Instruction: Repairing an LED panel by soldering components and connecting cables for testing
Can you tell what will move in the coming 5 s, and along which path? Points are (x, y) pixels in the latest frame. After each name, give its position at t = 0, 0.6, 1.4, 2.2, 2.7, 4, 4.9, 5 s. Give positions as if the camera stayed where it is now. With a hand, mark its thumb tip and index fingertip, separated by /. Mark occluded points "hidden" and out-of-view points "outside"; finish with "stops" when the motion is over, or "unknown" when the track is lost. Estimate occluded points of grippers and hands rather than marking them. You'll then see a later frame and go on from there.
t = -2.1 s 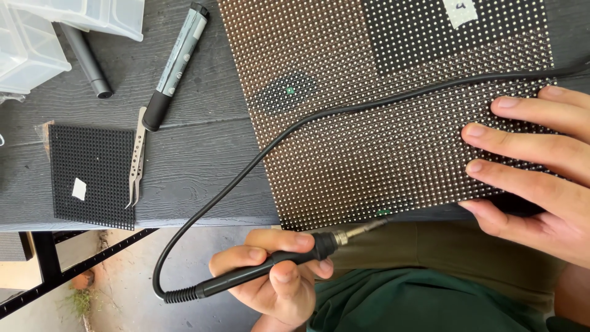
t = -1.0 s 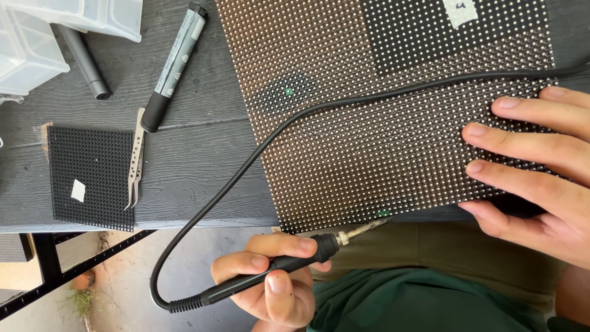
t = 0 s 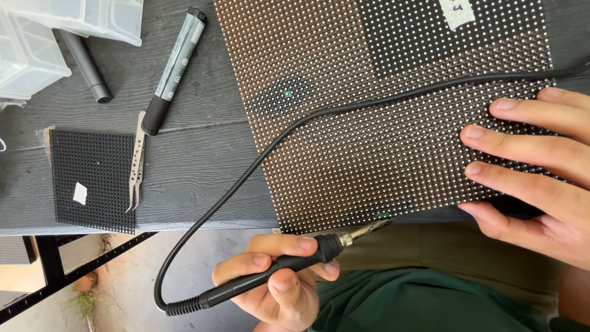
black soldering iron: (291, 264) (287, 267) (279, 263) (279, 261) (285, 266) (294, 272) stops
left hand: (277, 279)/(263, 265) (259, 281)/(258, 268) (256, 270)/(252, 262) (254, 271)/(251, 259) (257, 278)/(257, 268) (261, 286)/(264, 273) (266, 282)/(266, 272) (267, 281)/(265, 272)

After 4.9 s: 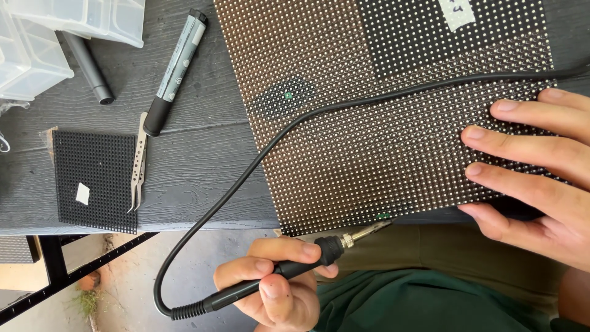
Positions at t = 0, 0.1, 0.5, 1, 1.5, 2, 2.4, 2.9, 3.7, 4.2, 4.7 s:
left hand: (264, 280)/(264, 270) (266, 279)/(263, 270) (266, 277)/(264, 263) (263, 276)/(263, 257) (263, 283)/(268, 268) (268, 285)/(269, 273) (270, 285)/(272, 273) (271, 289)/(272, 268) (265, 289)/(273, 274) (271, 285)/(275, 274) (273, 283)/(272, 270)

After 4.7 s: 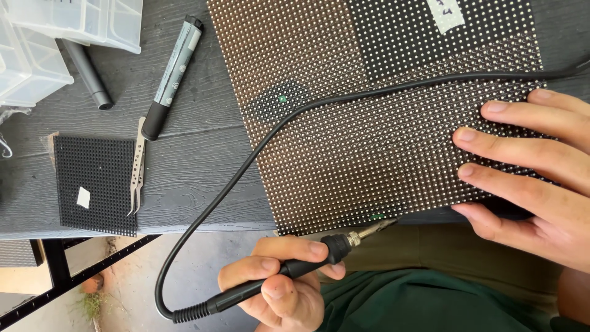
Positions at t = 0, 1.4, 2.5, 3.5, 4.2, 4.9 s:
black soldering iron: (297, 267) (284, 238) (323, 270) (522, 254) (515, 240) (510, 240)
left hand: (268, 283)/(268, 270) (223, 293)/(235, 263) (287, 304)/(268, 279) (503, 282)/(485, 264) (501, 265)/(476, 252) (497, 264)/(466, 250)
right hand: (455, 201)/(464, 171) (354, 258)/(382, 219) (522, 278)/(546, 251) (578, 234)/outside (580, 224)/outside (582, 220)/outside

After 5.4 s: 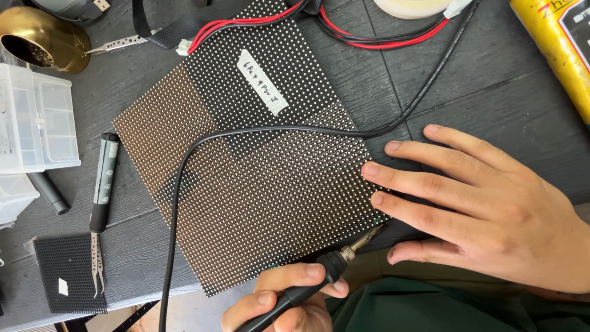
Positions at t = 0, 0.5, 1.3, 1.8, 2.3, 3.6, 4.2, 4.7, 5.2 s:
black soldering iron: (308, 287) (311, 292) (311, 288) (318, 286) outside (289, 299) (295, 291) (297, 289) (298, 300)
left hand: (281, 322)/(269, 307) (283, 328)/(274, 310) (283, 323)/(273, 306) (288, 326)/(280, 309) outside (258, 322)/(254, 310) (264, 315)/(256, 303) (266, 319)/(260, 301) (264, 323)/(261, 308)
right hand: (380, 256)/(375, 200) (381, 256)/(373, 200) (380, 254)/(372, 196) (378, 256)/(372, 198) (368, 257)/(375, 207) (405, 227)/(369, 205) (409, 223)/(371, 199) stops

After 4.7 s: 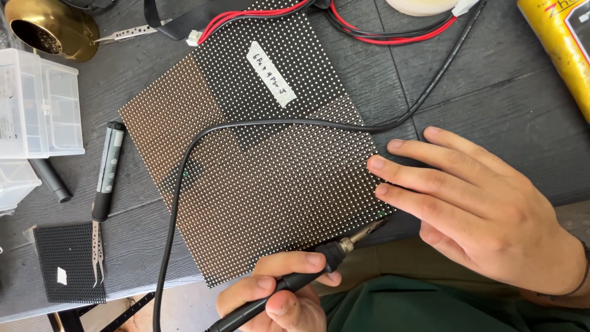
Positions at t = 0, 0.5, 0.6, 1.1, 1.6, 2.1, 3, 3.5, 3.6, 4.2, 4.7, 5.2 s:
black soldering iron: (302, 275) (303, 286) (302, 286) (301, 281) (316, 285) (313, 285) (320, 281) (320, 280) (320, 280) (322, 280) (325, 282) outside
left hand: (271, 303)/(265, 286) (269, 307)/(266, 293) (266, 308)/(262, 295) (269, 307)/(265, 295) (282, 319)/(278, 303) (279, 316)/(275, 304) (293, 318)/(285, 298) (294, 313)/(281, 295) (297, 312)/(282, 296) (297, 315)/(279, 296) (296, 316)/(283, 297) outside
right hand: (414, 215)/(380, 188) (416, 213)/(382, 189) (415, 212)/(382, 189) (414, 212)/(380, 188) (414, 209)/(382, 189) (415, 211)/(382, 188) (416, 211)/(380, 188) (417, 211)/(381, 190) (416, 210)/(380, 189) (416, 211)/(380, 190) (414, 216)/(380, 190) (373, 235)/(379, 198)

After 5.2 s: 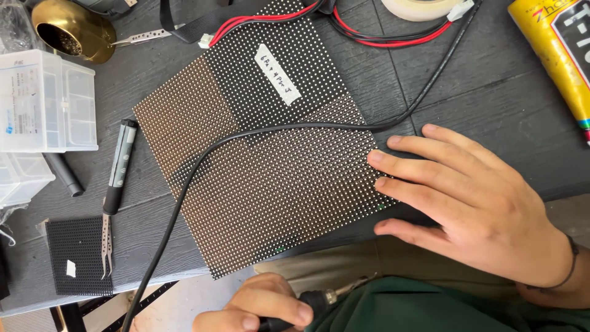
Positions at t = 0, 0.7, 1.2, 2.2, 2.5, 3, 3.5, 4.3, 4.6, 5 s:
black soldering iron: (288, 315) outside (86, 281) outside outside outside hidden hidden hidden hidden
square LED panel with handwritten tape label: (259, 146) (259, 146) (259, 146) (259, 146) (259, 146) (259, 146) (259, 146) (253, 137) (250, 145) (245, 153)
left hand: (299, 322)/(250, 322) outside outside outside outside outside outside (128, 242)/(117, 232) (136, 239)/(121, 228) (143, 227)/(128, 215)
right hand: (374, 222)/(380, 185) (386, 225)/(372, 201) (391, 308)/(391, 229) (385, 312)/(360, 223) (341, 277)/(317, 186) (336, 241)/(314, 158) (328, 281)/(302, 187) (308, 258)/(277, 179) (305, 259)/(280, 181) (322, 262)/(294, 175)

